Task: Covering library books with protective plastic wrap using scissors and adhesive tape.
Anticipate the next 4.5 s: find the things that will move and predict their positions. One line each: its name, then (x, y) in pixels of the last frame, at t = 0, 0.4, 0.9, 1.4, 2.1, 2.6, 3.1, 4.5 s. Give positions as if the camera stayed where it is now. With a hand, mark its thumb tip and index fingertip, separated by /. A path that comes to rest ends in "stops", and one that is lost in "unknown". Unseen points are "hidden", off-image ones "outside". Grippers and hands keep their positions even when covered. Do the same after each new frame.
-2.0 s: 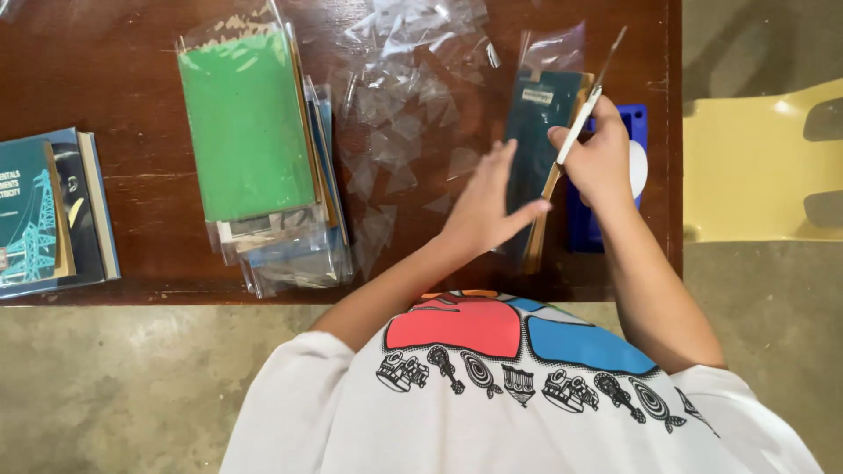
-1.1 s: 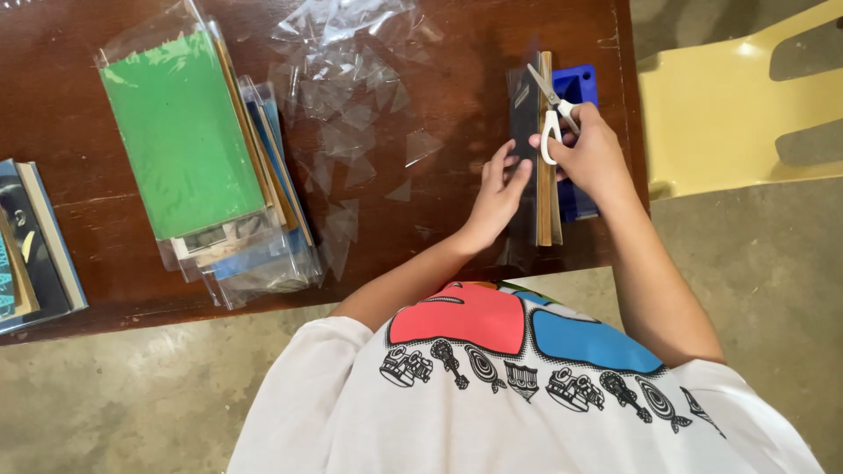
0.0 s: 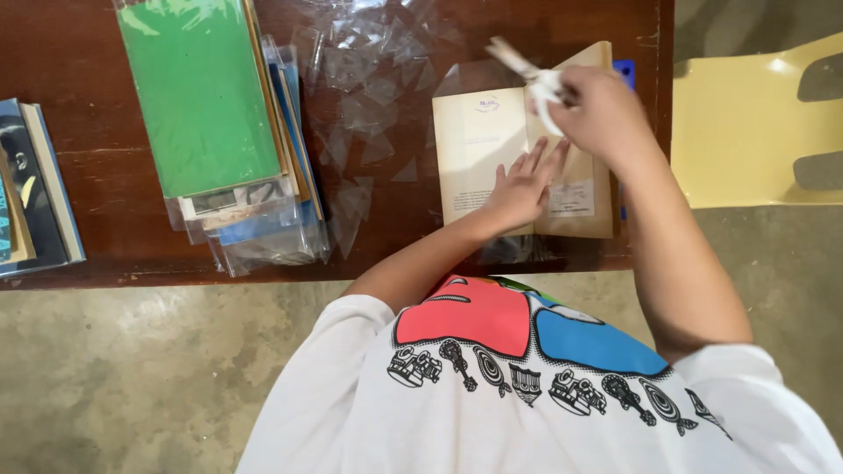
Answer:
teal paperback book in clear plastic wrap: (527, 151) (524, 189) (524, 212) (524, 214) (527, 216) (527, 212) (536, 189) (532, 147)
white-handled scissors: (535, 79) (506, 131) (498, 140) (494, 142) (487, 145) (481, 148) (459, 137) (496, 189)
left hand: (540, 189)/(563, 136) (444, 135)/(449, 128) (450, 142)/(454, 144) (454, 137)/(454, 140) (460, 134)/(460, 136) (461, 130)/(460, 132) (447, 96)/(449, 96) (458, 204)/(438, 203)
right hand: (555, 106)/(561, 99) (505, 145)/(539, 147) (500, 153)/(530, 156) (502, 160)/(526, 158) (490, 163)/(522, 158) (484, 164)/(507, 161) (477, 154)/(483, 159) (503, 202)/(529, 202)

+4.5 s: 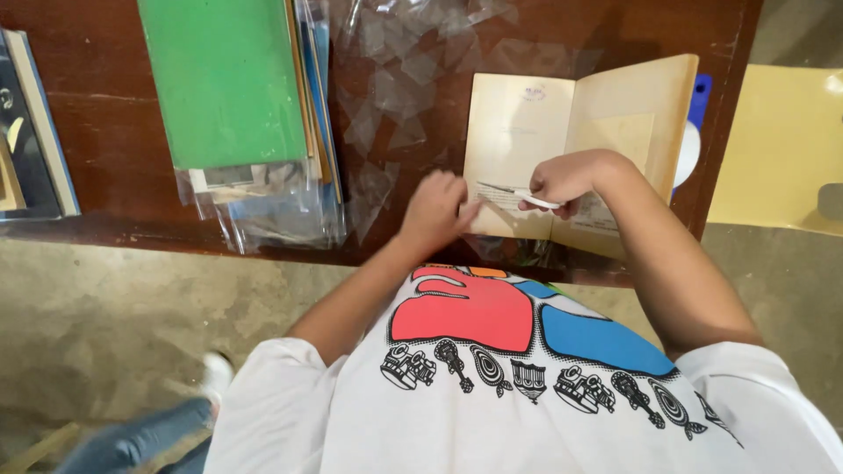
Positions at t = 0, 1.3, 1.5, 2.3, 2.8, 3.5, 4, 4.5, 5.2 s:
teal paperback book in clear plastic wrap: (566, 158) (553, 121) (556, 120) (562, 122) (565, 132) (572, 140) (488, 139) (488, 139) (551, 123)
white-handled scissors: (522, 195) (528, 215) (527, 213) (529, 208) (499, 194) (482, 206) (475, 113) (413, 125) (392, 81)
left hand: (480, 205)/(460, 201) (486, 211)/(483, 212) (487, 211)/(483, 211) (462, 203)/(463, 200) (464, 209)/(463, 202) (470, 207)/(471, 204) (410, 171)/(407, 170) (398, 171)/(395, 162) (602, 131)/(587, 98)
right hand: (527, 210)/(553, 213) (534, 226)/(558, 231) (534, 226)/(557, 230) (543, 212)/(555, 209) (517, 171)/(514, 175) (492, 176)/(497, 186) (480, 130)/(496, 107) (415, 140)/(416, 131) (612, 178)/(623, 166)

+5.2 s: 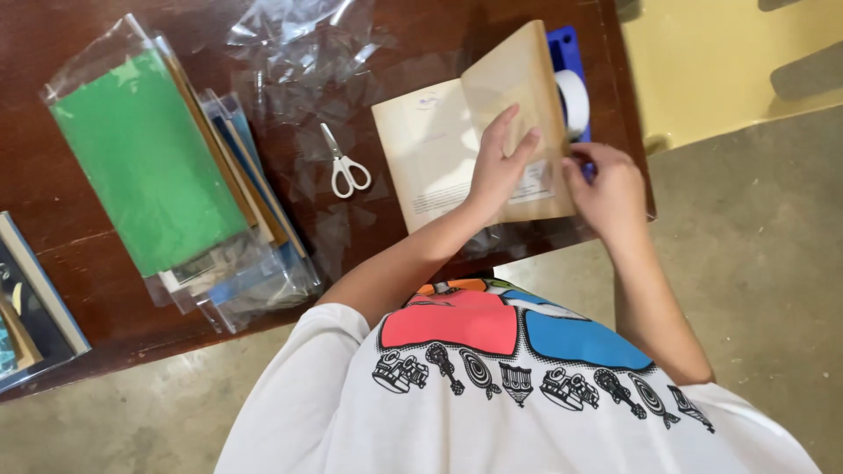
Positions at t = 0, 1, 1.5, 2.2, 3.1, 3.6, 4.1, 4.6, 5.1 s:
teal paperback book in clear plastic wrap: (479, 145) (548, 89) (556, 84) (542, 94) (536, 143) (541, 141) (540, 154) (547, 159) (548, 156)
strip of clear tape: hidden (588, 135) (594, 175) (562, 197) hidden hidden hidden (479, 137) (473, 130)
left hand: (539, 129)/(517, 104) (547, 112)/(519, 68) (554, 108)/(527, 65) (561, 110)/(533, 64) (481, 158)/(478, 135) (464, 144)/(463, 126) (459, 144)/(461, 118) (465, 141)/(462, 132) (467, 138)/(461, 105)
right hand: (565, 166)/(571, 152) (605, 141)/(603, 144) (607, 177)/(601, 178) (573, 186)/(572, 190) (493, 77)/(469, 44) (496, 117)/(476, 89) (484, 147)/(463, 141) (480, 125)/(480, 131) (473, 130)/(481, 143)

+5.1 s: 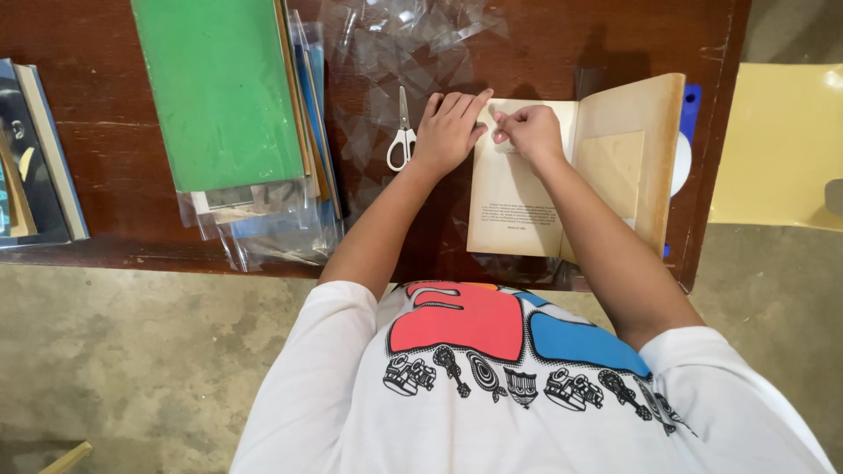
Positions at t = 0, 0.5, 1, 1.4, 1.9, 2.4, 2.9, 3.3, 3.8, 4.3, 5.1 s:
teal paperback book in clear plastic wrap: (570, 175) (571, 177) (572, 174) (570, 170) (569, 165) (566, 138) (565, 143) stops
left hand: (488, 127)/(489, 89) (487, 124)/(494, 93) (483, 125)/(489, 99) (480, 122)/(488, 95) (483, 128)/(484, 101) (492, 239)/(481, 214) (487, 249)/(481, 208) (486, 242)/(480, 212) (483, 226)/(482, 210) (513, 263)/(503, 225) (539, 267)/(548, 213)
right hand: (496, 118)/(501, 133) (499, 115)/(504, 138) (496, 120)/(511, 139) (498, 142)/(531, 133) (498, 133)/(522, 126) (521, 239)/(523, 201) (510, 251)/(509, 216) (516, 231)/(514, 215) (510, 201)/(518, 194) (500, 199)/(514, 190) (635, 185)/(624, 178)

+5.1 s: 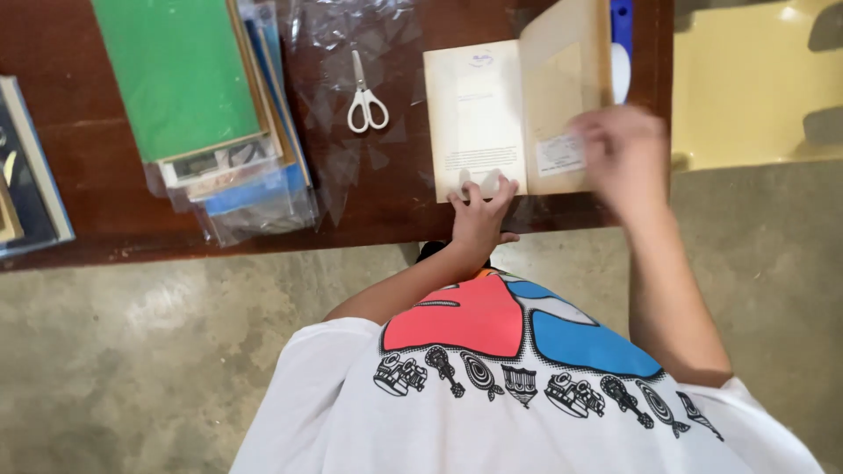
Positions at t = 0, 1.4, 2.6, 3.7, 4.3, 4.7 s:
strip of clear tape: hidden (608, 136) (595, 183) (467, 177) (488, 159) (494, 153)
left hand: (513, 236)/(514, 180) (539, 151)/(516, 102) (575, 130)/(535, 97) (466, 200)/(460, 193) (454, 201)/(446, 197) (449, 199)/(447, 194)
right hand: (587, 134)/(576, 129) (613, 140)/(612, 141) (617, 172)/(627, 159) (498, 228)/(470, 178) (494, 183)/(483, 159) (496, 186)/(491, 150)

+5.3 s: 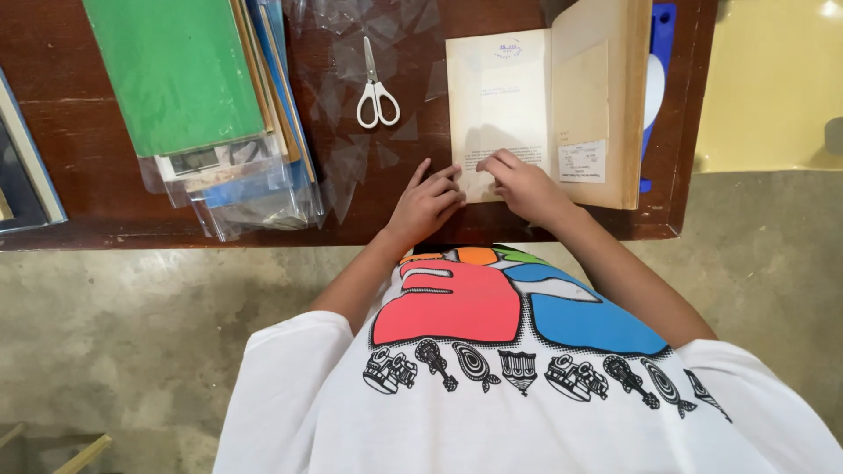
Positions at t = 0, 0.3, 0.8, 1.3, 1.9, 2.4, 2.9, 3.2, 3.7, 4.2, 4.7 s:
teal paperback book in clear plastic wrap: (548, 112) (549, 115) (545, 117) (551, 107) (544, 101) (543, 100) (554, 101) (547, 116) (496, 131) (452, 105) (279, 115)
left hand: (466, 200)/(460, 197) (462, 202)/(456, 201) (485, 214)/(489, 191) (521, 225)/(501, 186) (524, 218)/(506, 190) (523, 219)/(508, 186) (523, 221)/(508, 184) (488, 186)/(475, 155) (453, 135)/(456, 137) (426, 121)/(421, 102) (284, 189)/(255, 164)
right hand: (496, 191)/(485, 170) (498, 193)/(500, 147) (494, 190)/(506, 140) (489, 164)/(489, 165) (476, 169)/(483, 162) (479, 169)/(486, 149) (463, 178)/(505, 126) (540, 136)/(532, 112) (514, 162)/(521, 117) (475, 175)/(487, 132) (387, 68)/outside

